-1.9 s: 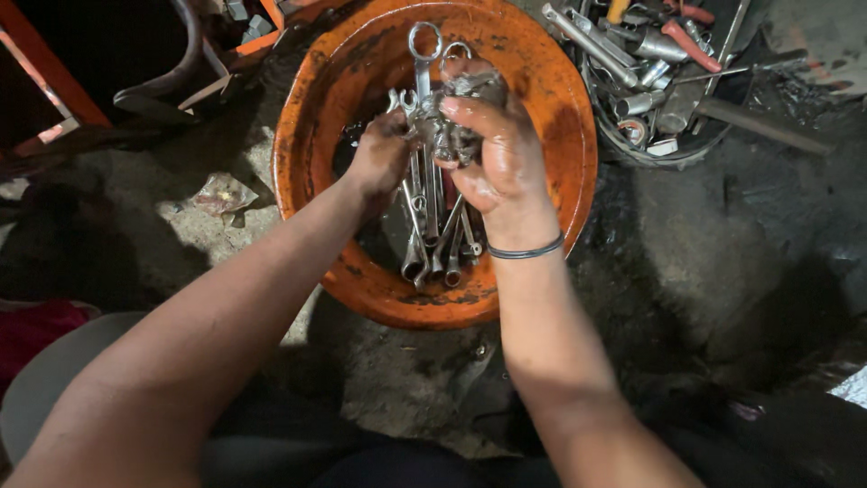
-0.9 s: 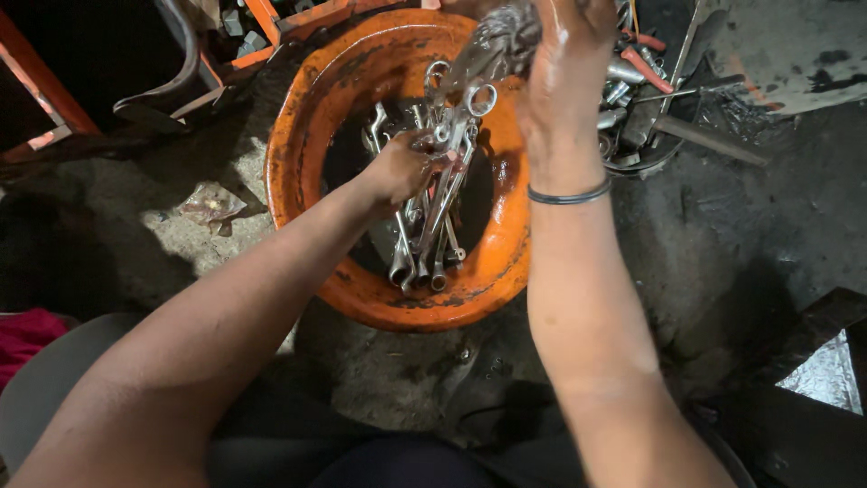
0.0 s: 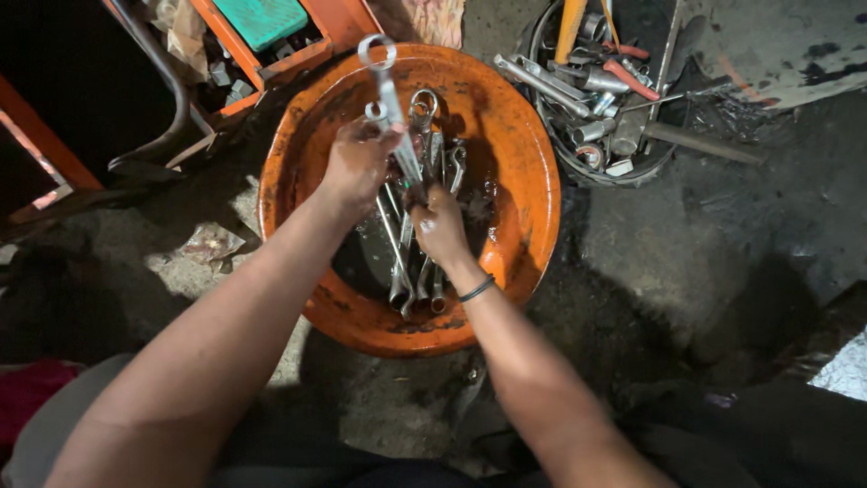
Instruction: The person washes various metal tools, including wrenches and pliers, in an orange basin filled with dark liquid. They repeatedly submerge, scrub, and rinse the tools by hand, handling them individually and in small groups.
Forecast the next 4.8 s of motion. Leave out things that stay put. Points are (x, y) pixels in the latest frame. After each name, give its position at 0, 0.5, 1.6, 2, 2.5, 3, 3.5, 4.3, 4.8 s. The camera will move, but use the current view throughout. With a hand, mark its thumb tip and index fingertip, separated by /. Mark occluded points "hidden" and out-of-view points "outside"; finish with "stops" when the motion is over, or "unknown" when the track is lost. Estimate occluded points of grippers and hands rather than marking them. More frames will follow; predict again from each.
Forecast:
dark grey scrubbing rag: (477, 210) (477, 210) (477, 210) (477, 210) (477, 210) (472, 231) (458, 167) (455, 204) (443, 165)
pair of long steel wrenches: (398, 129) (448, 115) outside hidden hidden hidden hidden hidden hidden
large offset ring wrench: (394, 244) (394, 244) (394, 244) (394, 244) (376, 197) (355, 175) (365, 160) (393, 179) (405, 125)
left hand: (399, 123)/(404, 123) (377, 205)/(342, 161) (393, 185)/(344, 134) (386, 193)/(337, 133) (387, 206)/(364, 173) (363, 192)/(363, 192) (377, 151)/(382, 170) (404, 142)/(401, 107) (418, 131)/(417, 110)
right hand: (420, 207)/(410, 202) (434, 153)/(432, 156) outside outside (448, 144)/(447, 138) (471, 226)/(474, 193) (474, 156)/(481, 149) (467, 210)/(463, 202) (423, 122)/(410, 99)

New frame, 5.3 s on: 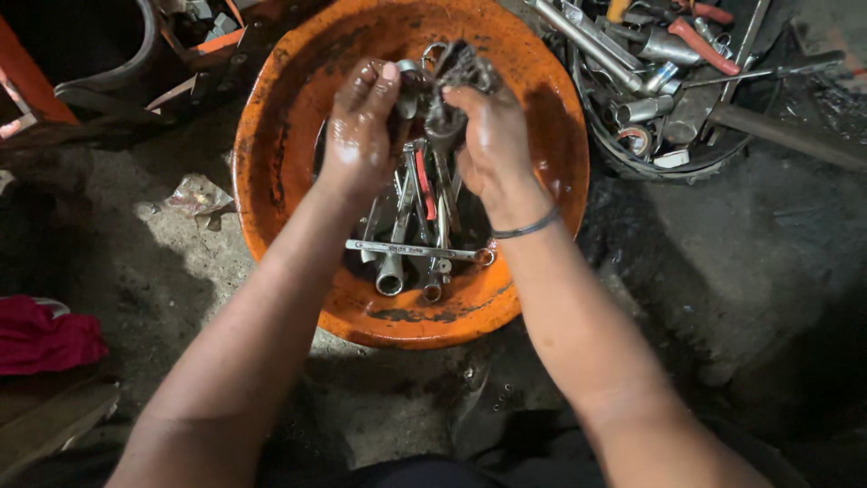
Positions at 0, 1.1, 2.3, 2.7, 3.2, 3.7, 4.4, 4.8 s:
dark grey scrubbing rag: (458, 81) (416, 79) hidden hidden (402, 101) (433, 111) hidden hidden
large offset ring wrench: (398, 136) (386, 159) (382, 156) (385, 157) (388, 197) (394, 178) (376, 126) (368, 126)
left hand: (390, 66)/(403, 82) (391, 68)/(413, 40) (385, 99)/(398, 44) (368, 60)/(414, 108) (403, 89)/(417, 67) (407, 103)/(425, 71) (367, 88)/(392, 78) (364, 95)/(393, 88)
right hand: (449, 93)/(456, 60) (419, 110)/(418, 85) (473, 185)/(481, 196) (468, 197)/(476, 195) (403, 105)/(409, 78) (425, 130)/(423, 106) (384, 179)/(380, 158) (384, 150)/(378, 124)

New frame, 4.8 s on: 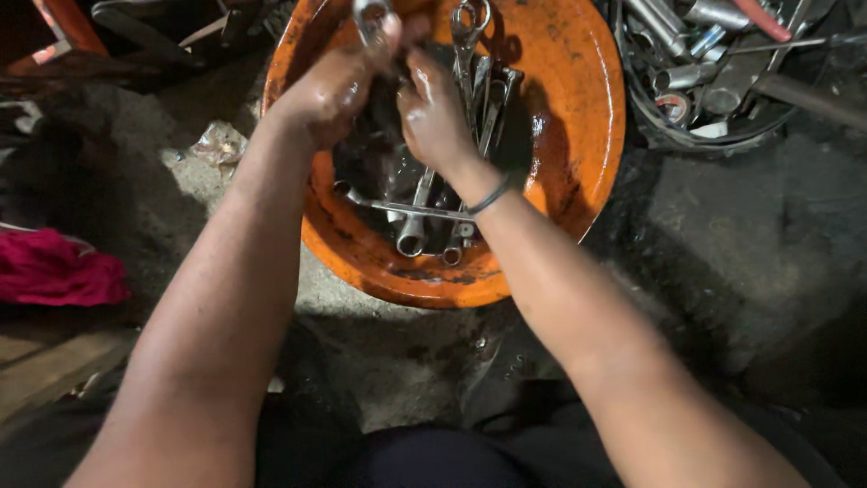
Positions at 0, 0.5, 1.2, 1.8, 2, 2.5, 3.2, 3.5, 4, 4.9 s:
dark grey scrubbing rag: hidden hidden hidden hidden hidden (398, 18) (418, 86) (412, 93) (404, 103) (444, 158)
large offset ring wrench: (390, 70) (362, 109) (377, 76) (391, 46) (390, 69) (389, 71) (388, 73) (389, 128) (384, 89) (402, 116)
left hand: (389, 34)/(418, 33) (335, 5)/(365, 49) unknown
right hand: (404, 106)/(400, 78) (405, 177)/(396, 174) (499, 156)/(501, 126) (508, 158)/(515, 142) (503, 153)/(507, 142) (376, 39)/outside (409, 101)/(424, 70) (455, 168)/(452, 141) (420, 138)/(427, 106) (448, 161)/(450, 152)

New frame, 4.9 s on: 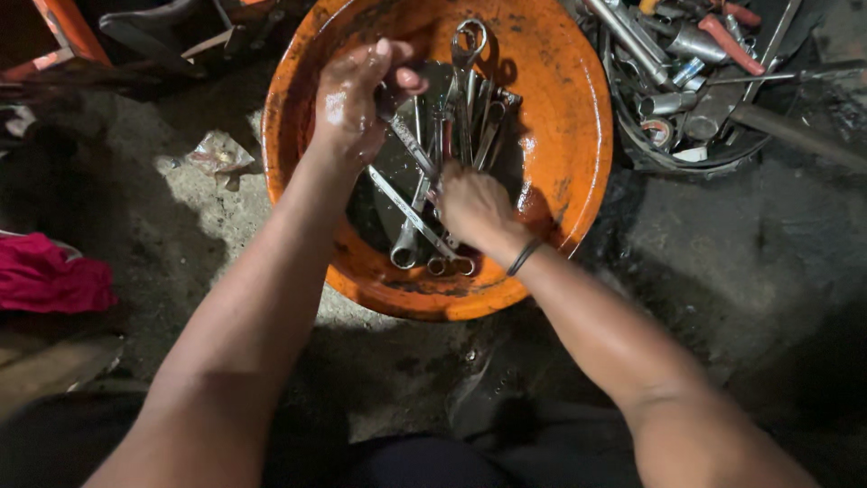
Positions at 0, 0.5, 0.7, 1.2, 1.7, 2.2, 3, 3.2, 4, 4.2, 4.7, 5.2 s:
dark grey scrubbing rag: (444, 183) (435, 191) (467, 208) (508, 215) (460, 117) (485, 60) (585, 77) (560, 59) (500, 217) (497, 203) (472, 81) (452, 73)
large offset ring wrench: (410, 142) (390, 153) (385, 143) (385, 135) (430, 124) (453, 92) (447, 114) (481, 132) (414, 107) (415, 106) (420, 56) (417, 73)
left hand: (383, 47)/(402, 54) (346, 39)/(349, 55) (303, 21)/(310, 39) (258, 11)/(302, 26) (378, 39)/(400, 48) (453, 72)/(469, 53) (366, 81)/(393, 97) (430, 141)/(436, 168) (431, 52)/(432, 32) (417, 40)/(422, 31) (413, 47)/(412, 24) (431, 35)/(448, 29)
right hand: (449, 186)/(450, 177) (446, 186)/(442, 179) (463, 201)/(472, 186) (508, 205)/(515, 197) (468, 126)/(470, 95) (483, 75)/(475, 47) (564, 103)/(573, 68) (536, 58)/(567, 40) (497, 197)/(509, 191) (507, 180)/(517, 170) (474, 104)/(489, 27) (461, 66)/(456, 13)

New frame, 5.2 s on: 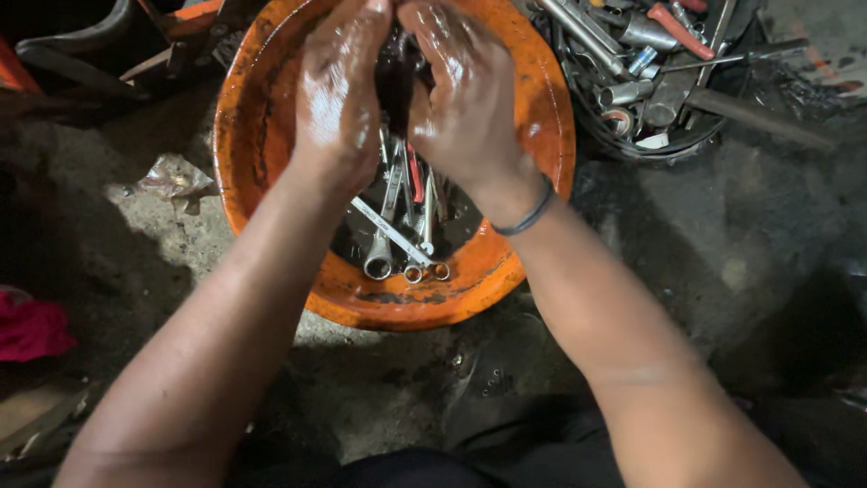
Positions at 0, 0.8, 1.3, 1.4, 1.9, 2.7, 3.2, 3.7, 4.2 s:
dark grey scrubbing rag: (401, 61) (485, 159) (491, 136) (488, 132) (438, 59) (394, 117) (431, 98) (439, 91) (446, 85)
large offset ring wrench: (364, 62) (359, 93) (357, 100) (356, 103) (368, 132) (364, 154) (366, 142) (368, 132) (370, 121)
left hand: (376, 20)/(395, 11) outside outside outside (387, 25)/(406, 4) (383, 40)/(425, 52) (412, 53)/(435, 48) (385, 43)/(431, 59) (354, 21)/(393, 40)
right hand: (411, 52)/outside (489, 145)/(500, 137) (488, 165)/(496, 144) (479, 173)/(488, 157) (422, 91)/(438, 36) (390, 133)/(394, 72) (410, 112)/(407, 80) (402, 122)/(389, 85) (458, 49)/(442, 47)

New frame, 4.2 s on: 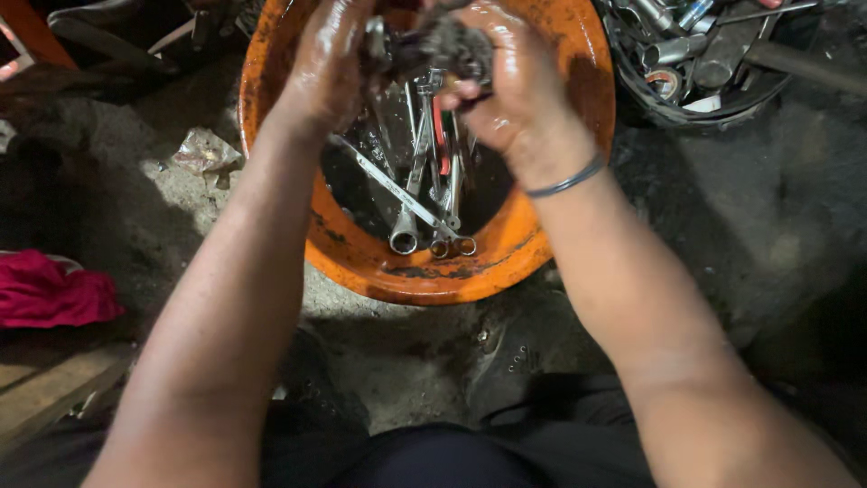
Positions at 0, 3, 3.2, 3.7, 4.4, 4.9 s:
dark grey scrubbing rag: (458, 52) hidden hidden (496, 153) stops
large offset ring wrench: (379, 95) (386, 34) (421, 31) outside hidden hidden
left hand: outside/(403, 7) outside outside (408, 148)/(386, 104) (416, 154)/(381, 53) (416, 162)/(381, 59)
right hand: (471, 14)/(455, 12) (408, 112)/(407, 82) (435, 90)/(439, 72) (496, 54)/(487, 44) outside outside

